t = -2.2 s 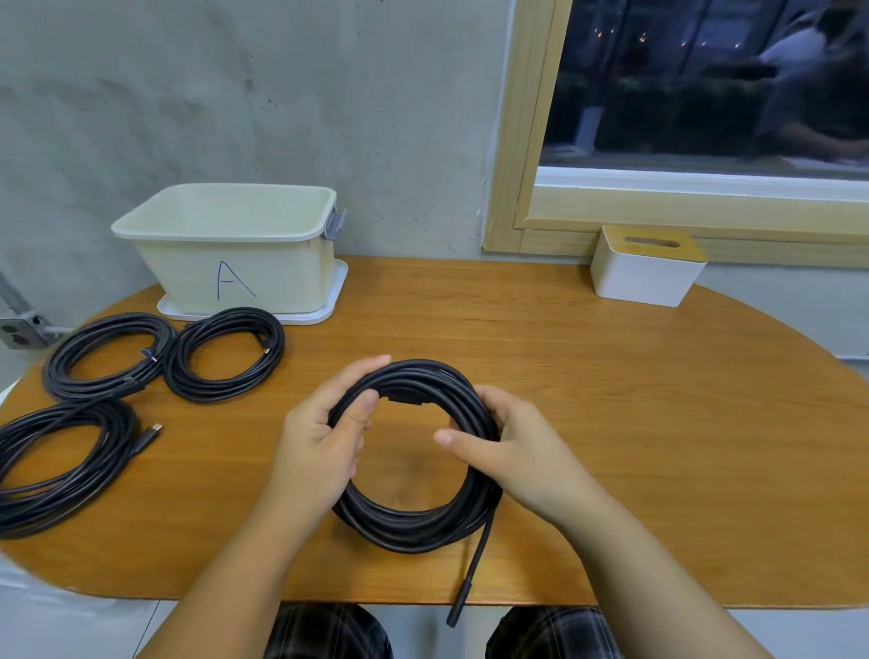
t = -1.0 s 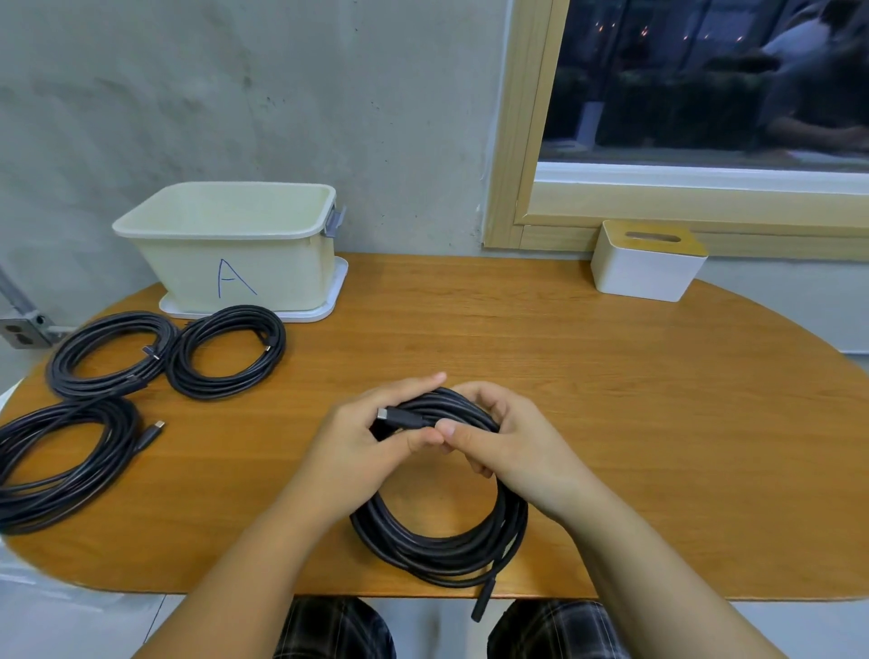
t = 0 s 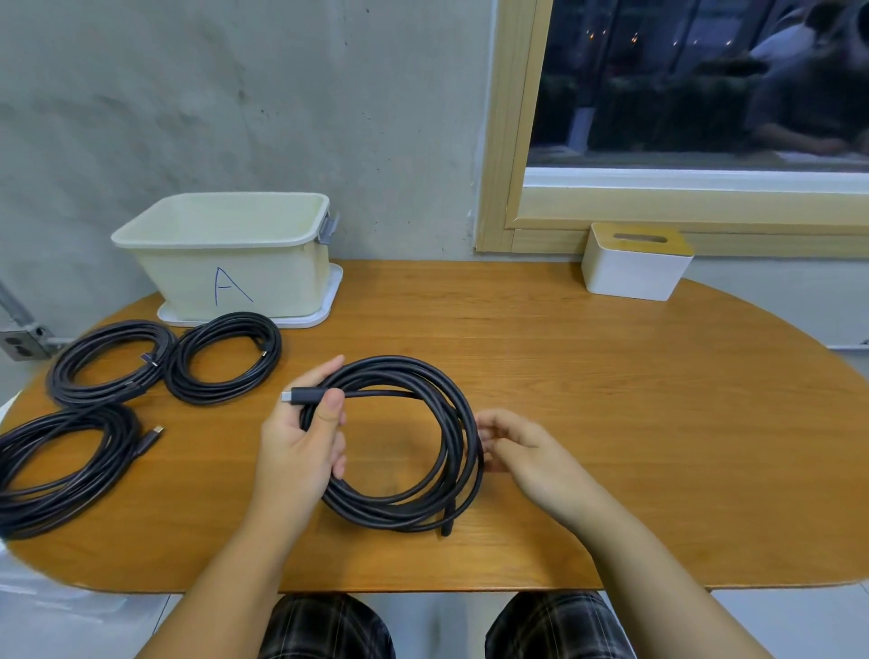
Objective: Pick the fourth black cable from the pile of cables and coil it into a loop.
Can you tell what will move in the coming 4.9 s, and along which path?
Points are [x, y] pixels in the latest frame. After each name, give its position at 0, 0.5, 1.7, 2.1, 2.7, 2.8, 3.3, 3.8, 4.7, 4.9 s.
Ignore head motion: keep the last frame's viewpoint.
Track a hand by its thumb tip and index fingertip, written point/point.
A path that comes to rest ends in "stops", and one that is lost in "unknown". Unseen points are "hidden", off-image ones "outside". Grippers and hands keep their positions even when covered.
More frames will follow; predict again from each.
black coiled cable: [394, 443] [388, 436] [381, 426] [388, 438] [389, 441] [390, 445] [341, 476] [297, 482] [300, 460] [315, 459]
left hand: [336, 387]/[342, 352] [328, 378]/[335, 345] [330, 367]/[332, 338] [340, 375]/[345, 350] [338, 370]/[340, 343] [336, 373]/[339, 344] [278, 424]/[269, 403] [222, 425]/[239, 397] [254, 400]/[257, 381] [269, 402]/[275, 380]
right hand: [482, 439]/[450, 431] [471, 433]/[442, 415] [469, 406]/[461, 414] [446, 427]/[439, 402] [426, 423]/[441, 404] [424, 424]/[442, 413] [377, 433]/[389, 440] [375, 399]/[342, 467] [358, 425]/[352, 430] [363, 432]/[377, 437]

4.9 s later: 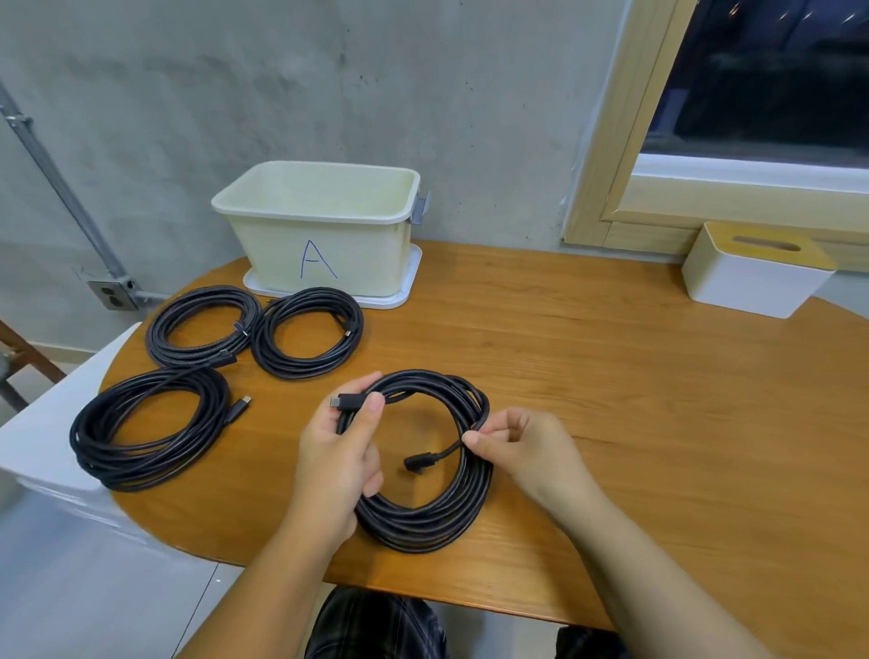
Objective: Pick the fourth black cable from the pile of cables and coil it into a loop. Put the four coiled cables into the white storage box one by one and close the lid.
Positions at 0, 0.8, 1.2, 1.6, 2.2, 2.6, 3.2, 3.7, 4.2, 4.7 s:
black coiled cable: [414, 459] [437, 465] [404, 477] [365, 462] [319, 436] [314, 429] [318, 431] [322, 442] [340, 441] [375, 423]
white storage box marked A: [320, 231] [320, 231] [320, 231] [320, 231] [320, 231] [320, 231] [383, 241] [503, 246] [579, 357] [623, 407]
left hand: [376, 394]/[379, 370] [375, 401]/[387, 371] [359, 403]/[357, 384] [335, 408]/[312, 380] [367, 426]/[359, 369] [360, 417]/[361, 368] [363, 419]/[364, 369] [365, 425]/[365, 382] [315, 423]/[286, 383] [324, 385]/[338, 362]
right hand: [461, 434]/[477, 442] [472, 428]/[462, 418] [426, 461]/[436, 431] [396, 428]/[415, 413] [377, 368]/[388, 393] [385, 253]/[371, 200] [447, 231]/[424, 217] [596, 262]/[587, 247] [721, 413]/[709, 395] [799, 479]/[773, 456]

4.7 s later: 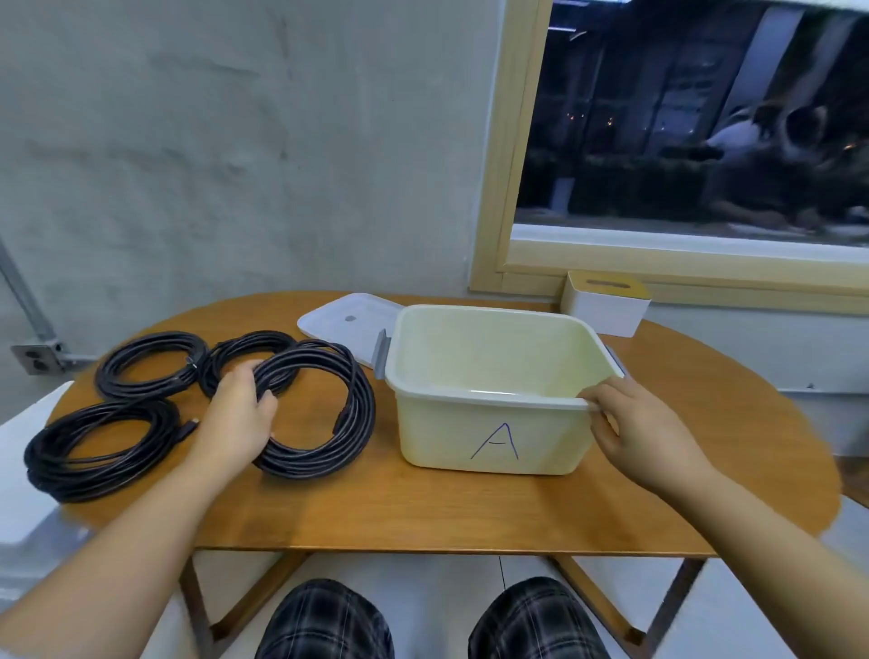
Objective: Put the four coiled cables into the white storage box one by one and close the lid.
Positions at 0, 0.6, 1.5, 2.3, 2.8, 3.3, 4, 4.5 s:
black coiled cable: [310, 409] [430, 268] [487, 386] [475, 406] stops
black coiled cable: [103, 448] [103, 448] [103, 448] [103, 448] [103, 448] [121, 445] [190, 468] [181, 476]
left hand: [269, 387]/[280, 369] [370, 243]/[378, 200] [459, 394]/[464, 335] [461, 376]/[454, 331] [236, 389]/[227, 359] [175, 444]/[171, 431] [218, 437]/[195, 395] [176, 426]/[168, 419]
right hand: [593, 412]/[579, 401] [511, 305]/[526, 244] [506, 377]/[494, 340] [470, 353]/[463, 330] [337, 336]/[323, 335] [308, 378]/[299, 379] [250, 448]/[278, 468] [208, 452]/[224, 449]

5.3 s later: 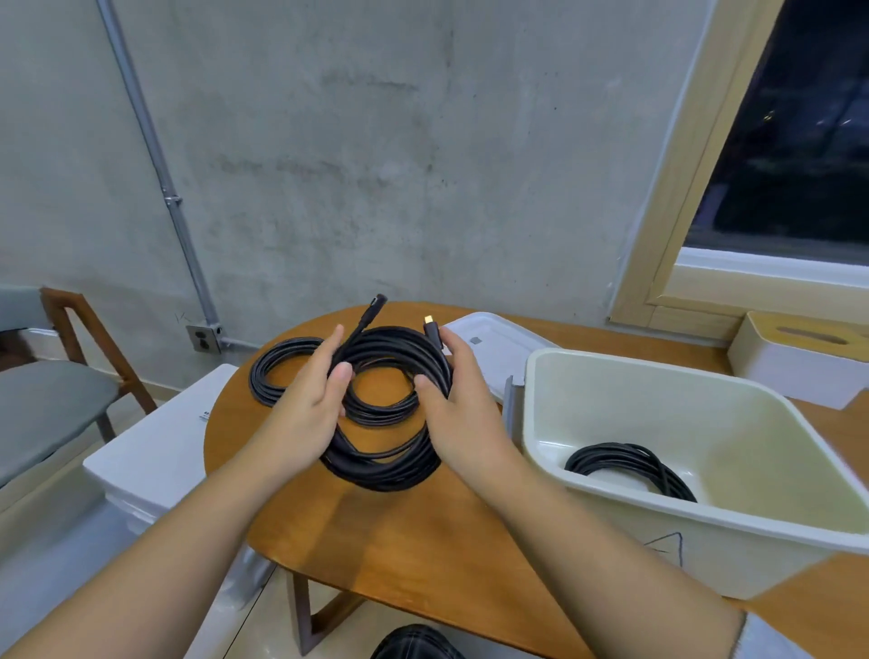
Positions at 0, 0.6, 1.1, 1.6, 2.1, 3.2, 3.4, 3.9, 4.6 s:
black coiled cable: [384, 408] [659, 371] [659, 466] [642, 459] stops
black coiled cable: [380, 394] [380, 394] [380, 394] [380, 394] [380, 394] [404, 463] [396, 467] [395, 470] [414, 379]
left hand: [350, 358]/[345, 315] [596, 326]/[607, 267] [605, 442]/[627, 409] [625, 429]/[619, 370] [479, 370]/[491, 343] [409, 420]/[407, 376] [402, 427]/[381, 375] [401, 414]/[390, 413] [399, 315]/[421, 265]
right hand: [417, 371]/[429, 319] [681, 332]/[677, 285] [683, 466]/[667, 441] [667, 441]/[660, 391] [565, 391]/[549, 356] [500, 394]/[486, 398] [501, 393]/[487, 399] [503, 395]/[488, 401] [495, 355]/[487, 308]

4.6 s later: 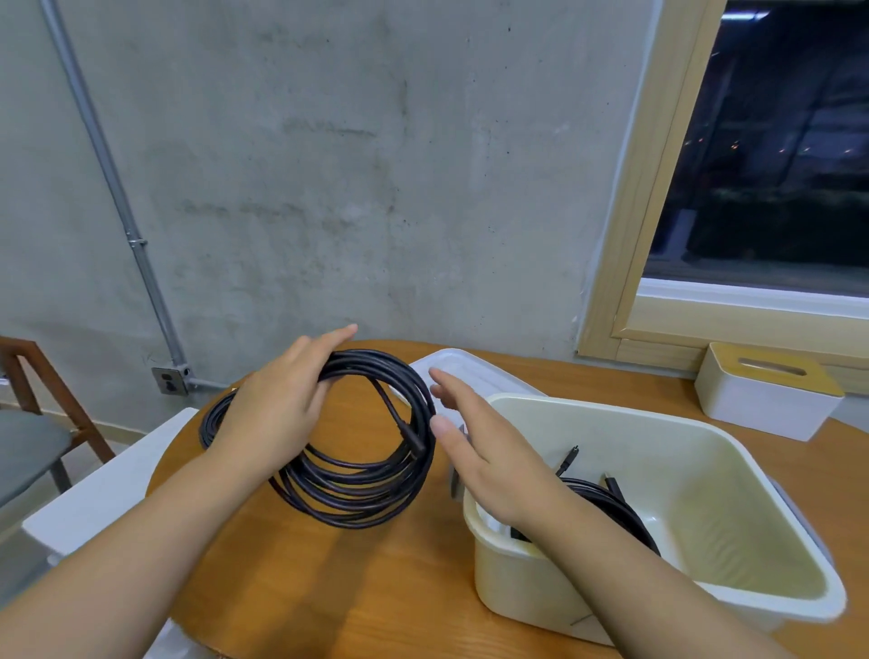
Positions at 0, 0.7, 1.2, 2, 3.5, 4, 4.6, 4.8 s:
black coiled cable: [350, 438] [597, 433] [598, 506] [591, 519] stops
gray braided coiled cable: [217, 421] [217, 421] [217, 421] [217, 421] [268, 437] [350, 519] [350, 528] [342, 525]
left hand: [335, 370]/[356, 318] [560, 344]/[559, 302] [564, 466]/[578, 403] [567, 495]/[568, 463] [293, 458]/[308, 415] [354, 462]/[365, 427] [342, 468]/[349, 452] [334, 462]/[355, 434]
right hand: [427, 414]/[423, 362] [628, 372]/[638, 325] [620, 465]/[600, 434] [610, 480]/[588, 445] [423, 445]/[412, 430] [421, 444]/[411, 426] [426, 443]/[415, 426] [428, 444]/[419, 427]

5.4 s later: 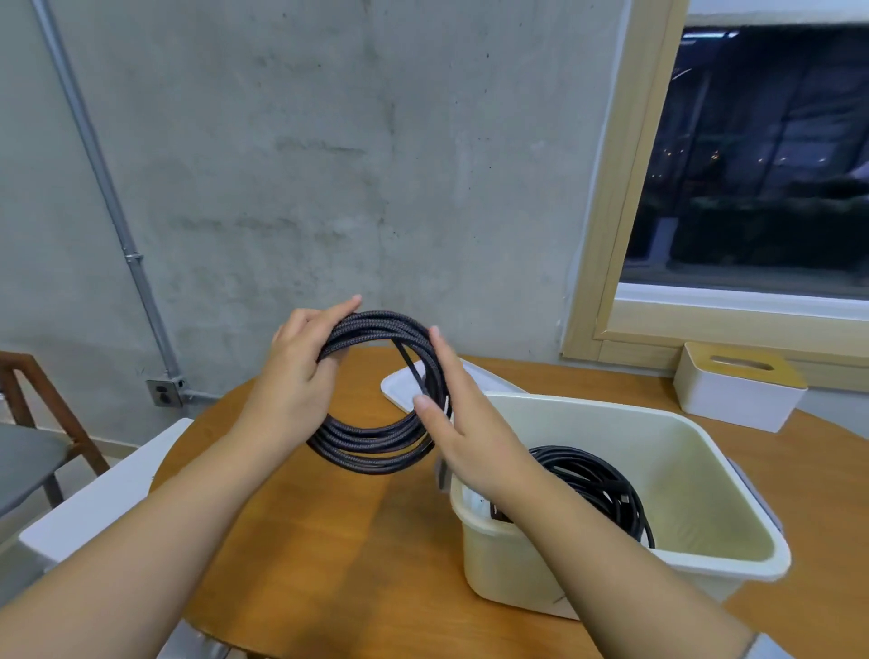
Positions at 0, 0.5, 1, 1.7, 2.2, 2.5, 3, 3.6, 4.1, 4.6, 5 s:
gray braided coiled cable: [376, 393] [563, 414] [584, 485] [578, 498] stops
white plastic box lid: [452, 389] [452, 389] [452, 389] [452, 389] [452, 389] [456, 394] [444, 398] [432, 333] [523, 323] [599, 323] [614, 329]
left hand: [334, 344]/[356, 293] [511, 357]/[519, 313] [550, 462]/[555, 400] [535, 477]/[546, 417] [429, 378]/[434, 359] [415, 425]/[424, 406] [405, 420]/[417, 420] [390, 334]/[433, 317] [477, 284]/[540, 253] [508, 280]/[504, 192] [505, 321]/[467, 232]
right hand: [413, 393]/[426, 323] [592, 386]/[592, 321] [607, 455]/[595, 420] [601, 429]/[595, 390] [563, 425]/[562, 381] [560, 422]/[562, 377] [573, 420]/[566, 377] [561, 406]/[585, 343] [645, 354]/[663, 308] [761, 352]/[794, 327] [794, 332]/[846, 294]

